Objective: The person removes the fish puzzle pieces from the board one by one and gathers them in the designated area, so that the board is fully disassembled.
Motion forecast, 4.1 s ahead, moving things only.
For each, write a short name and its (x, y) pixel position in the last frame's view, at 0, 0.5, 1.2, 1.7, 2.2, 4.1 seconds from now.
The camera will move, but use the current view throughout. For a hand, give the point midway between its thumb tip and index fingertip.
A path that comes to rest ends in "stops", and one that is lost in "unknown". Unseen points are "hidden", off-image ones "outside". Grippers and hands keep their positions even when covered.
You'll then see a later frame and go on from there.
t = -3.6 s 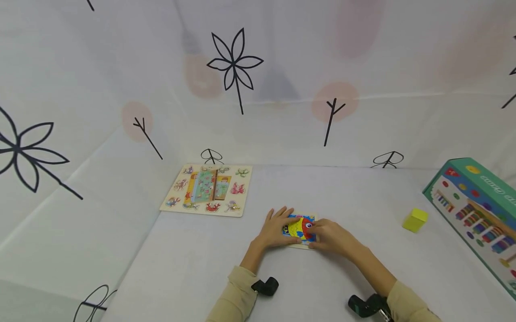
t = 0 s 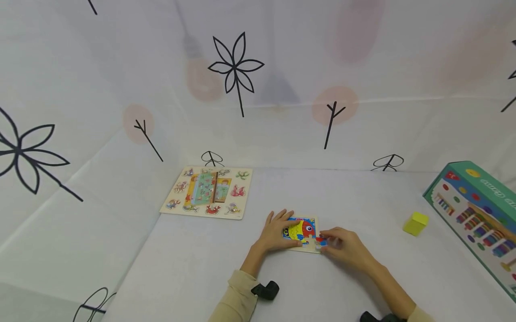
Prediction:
red, blue and white corner puzzle piece: (321, 242) (367, 242) (372, 243) stops
right hand: (329, 244) (375, 242) (379, 244) (365, 230) (324, 231) (319, 230)

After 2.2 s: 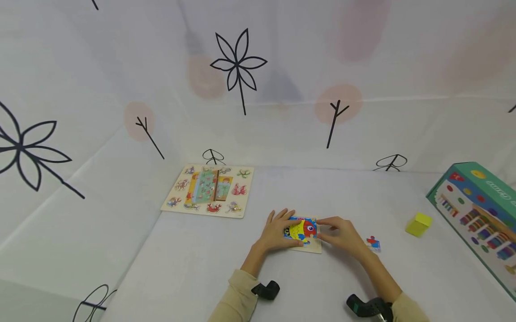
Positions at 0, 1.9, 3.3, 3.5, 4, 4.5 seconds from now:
red fish-eye puzzle piece: (311, 231) (310, 227) (364, 222) (370, 224) (372, 227) (372, 227)
right hand: (325, 231) (320, 230) (375, 222) (381, 223) (384, 225) (385, 228)

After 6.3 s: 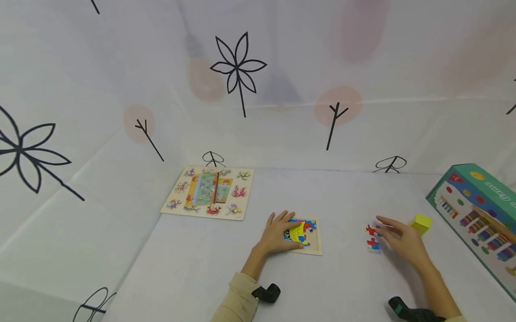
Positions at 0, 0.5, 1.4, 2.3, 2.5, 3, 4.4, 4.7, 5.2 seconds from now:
mostly blue corner puzzle piece: (310, 224) (310, 224) (311, 224) (310, 223) (310, 223) (316, 221) (371, 215) stops
right hand: (385, 223) (342, 217) (317, 225) (317, 227) (317, 226) (325, 222) (380, 214) (381, 214) (388, 223)

